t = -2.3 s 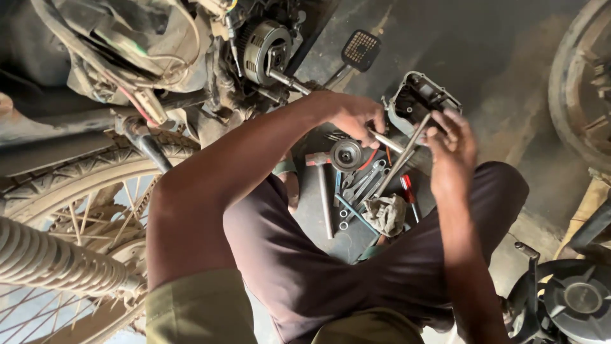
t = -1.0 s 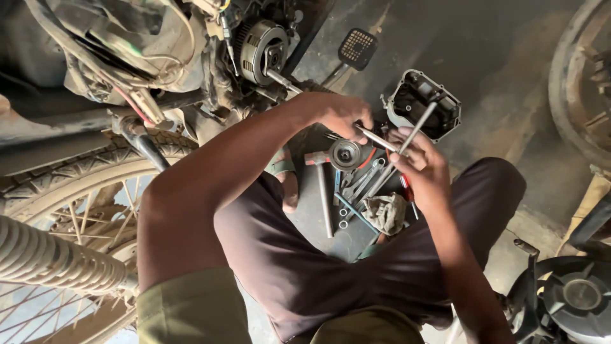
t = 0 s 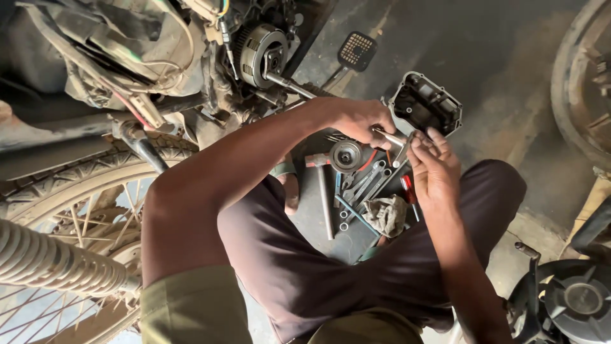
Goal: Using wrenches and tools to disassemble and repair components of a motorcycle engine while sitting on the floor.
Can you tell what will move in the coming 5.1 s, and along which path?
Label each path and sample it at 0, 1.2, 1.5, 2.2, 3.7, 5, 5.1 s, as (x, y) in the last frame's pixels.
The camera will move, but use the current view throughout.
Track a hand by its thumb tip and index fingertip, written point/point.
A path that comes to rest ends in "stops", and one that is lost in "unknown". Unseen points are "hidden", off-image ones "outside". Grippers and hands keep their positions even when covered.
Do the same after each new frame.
steel T-handle socket wrench: (384, 135) (373, 135) (379, 130) (374, 127) (377, 115) (384, 125) (386, 119)
left hand: (385, 151)/(385, 146) (365, 149)/(364, 143) (373, 137)/(372, 134) (360, 134)/(364, 122) (369, 123)/(376, 111) (378, 136)/(379, 123) (383, 133)/(384, 119)
right hand: (417, 147)/(430, 130) (395, 191)/(384, 181) (407, 144)/(408, 121) (437, 163)/(431, 157) (411, 145)/(414, 127) (391, 135)/(384, 116) (396, 131)/(390, 111)

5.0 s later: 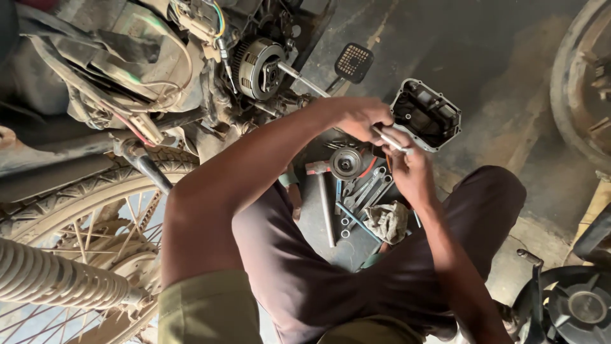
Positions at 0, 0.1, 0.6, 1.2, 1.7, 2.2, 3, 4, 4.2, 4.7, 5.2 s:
steel T-handle socket wrench: (384, 136) (386, 130) (386, 122) (392, 124) (390, 122) (386, 127) (384, 125) (393, 106) (381, 137) (387, 117) (380, 120)
left hand: (379, 146)/(379, 133) (383, 143)/(384, 129) (386, 143)/(387, 124) (393, 135)/(392, 121) (385, 133)/(387, 119) (378, 137)/(383, 122) (381, 137)/(380, 123) (390, 117)/(381, 102) (376, 138)/(370, 125) (382, 123)/(381, 113) (372, 129)/(375, 113)
right hand: (391, 145)/(384, 127) (396, 141)/(389, 122) (402, 143)/(388, 124) (431, 121)/(435, 105) (431, 152)/(431, 140) (400, 144)/(403, 131) (390, 151)/(383, 141) (390, 169)/(389, 155) (437, 124)/(444, 103) (418, 123)/(417, 106) (397, 156)/(397, 140)

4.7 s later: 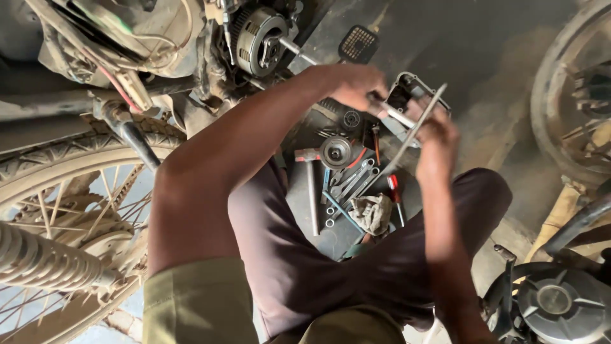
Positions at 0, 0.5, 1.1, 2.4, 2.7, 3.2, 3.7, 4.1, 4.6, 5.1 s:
steel T-handle socket wrench: (390, 109) (382, 111) (377, 117) (387, 108) (385, 124) (386, 119) (381, 120) (385, 131) (388, 127) (391, 125)
left hand: (385, 115)/(383, 105) (374, 120)/(377, 104) (358, 115)/(364, 103) (372, 115)/(379, 103) (371, 126)/(380, 114) (371, 120)/(377, 101) (365, 123)/(356, 115) (375, 134)/(361, 124) (394, 133)/(380, 129) (375, 132)/(383, 117)
right hand: (420, 119)/(421, 101) (396, 149)/(397, 134) (456, 148)/(453, 138) (427, 157)/(428, 147) (414, 150)/(418, 125) (411, 135)/(412, 114) (410, 136)/(403, 130) (402, 136)/(398, 128) (406, 147)/(402, 128) (442, 168)/(444, 151)

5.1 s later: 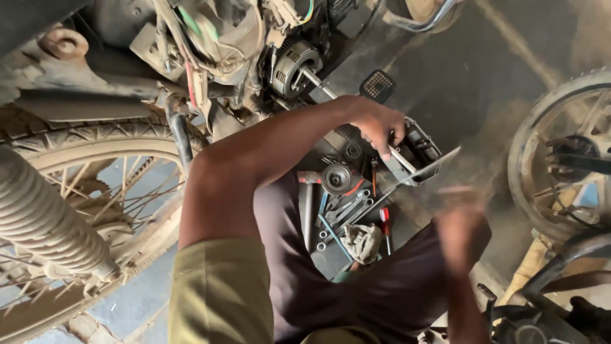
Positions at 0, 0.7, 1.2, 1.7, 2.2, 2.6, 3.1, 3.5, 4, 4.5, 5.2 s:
steel T-handle socket wrench: (397, 156) (391, 158) (391, 156) (382, 160) (382, 171) (384, 169) (384, 167) (387, 164) (384, 167) (385, 166) (390, 175)
left hand: (384, 160)/(390, 148) (376, 159)/(382, 147) (377, 155)/(386, 143) (368, 160)/(374, 148) (369, 173)/(376, 163) (370, 172)/(376, 164) (371, 170)/(376, 161) (372, 169)/(380, 157) (371, 171)/(374, 163) (375, 172)/(378, 164) (384, 182)/(385, 175)
right hand: (438, 200)/(441, 186) (392, 199)/(373, 195) (422, 206)/(418, 197) (424, 213)/(428, 202) (391, 201)/(397, 178) (398, 192)/(393, 181) (397, 189)/(392, 177) (404, 188)/(396, 181) (399, 190)/(392, 180) (402, 189)/(396, 181) (397, 188)/(398, 176)

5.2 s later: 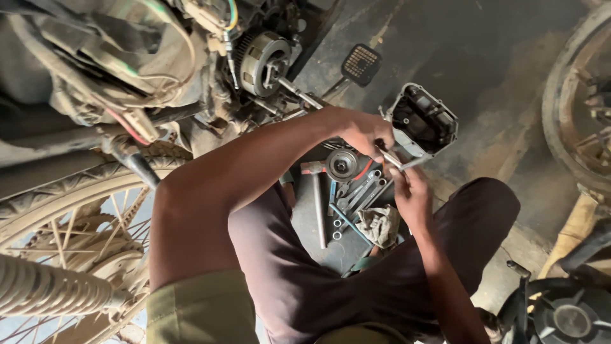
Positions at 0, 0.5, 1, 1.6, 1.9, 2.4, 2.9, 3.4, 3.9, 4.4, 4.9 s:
steel T-handle socket wrench: (386, 155) (386, 152) (382, 149) (380, 148) (383, 141) (376, 143) (376, 149) (373, 146) stops
left hand: (380, 163)/(382, 154) (377, 158)/(375, 155) (369, 155)/(367, 149) (368, 152)/(368, 148) (371, 147)/(371, 144) (364, 150)/(367, 144) (360, 152)/(367, 139) (361, 148)/(367, 139) (362, 145)/(370, 131) (361, 149)/(368, 137) (362, 149)/(370, 137)
right hand: (394, 169)/(393, 155) (400, 164)/(395, 157) (392, 192)/(380, 179) (418, 176)/(407, 161) (401, 182)/(396, 167) (447, 173)/(448, 164) (373, 210)/(363, 199) (401, 194)/(400, 183) (403, 188)/(398, 181) (414, 165)/(406, 153) (434, 177)/(436, 167)

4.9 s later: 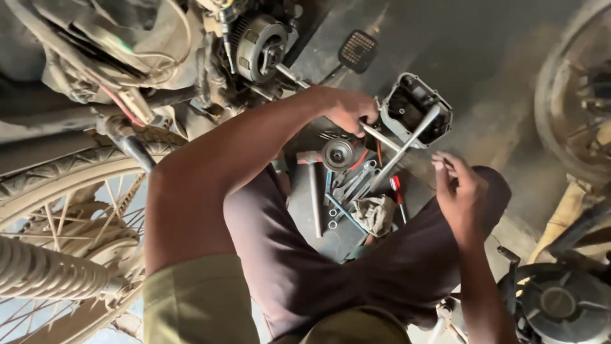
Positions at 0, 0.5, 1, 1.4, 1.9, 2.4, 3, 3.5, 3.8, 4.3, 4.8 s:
steel T-handle socket wrench: (375, 134) (377, 140) (376, 140) (378, 145) (374, 150) (376, 157) (386, 160) (378, 126) (374, 135) (421, 145) (433, 156)
left hand: (366, 139)/(373, 127) (360, 142)/(370, 131) (362, 144)/(368, 135) (363, 145)/(371, 135) (362, 150)/(366, 141) (363, 155)/(366, 149) (376, 159)/(377, 153) (382, 95)/(378, 77) (339, 27)/(340, 15) (424, 45)/(450, 48) (439, 51)/(466, 58)
right hand: (438, 167)/(440, 158) (382, 201)/(380, 190) (412, 169)/(415, 154) (428, 171)/(431, 159) (372, 196)/(372, 184) (380, 194)/(381, 161) (409, 177)/(396, 170) (414, 172)/(406, 167) (414, 171)/(403, 167) (431, 189)/(425, 186) (450, 203)/(437, 197)

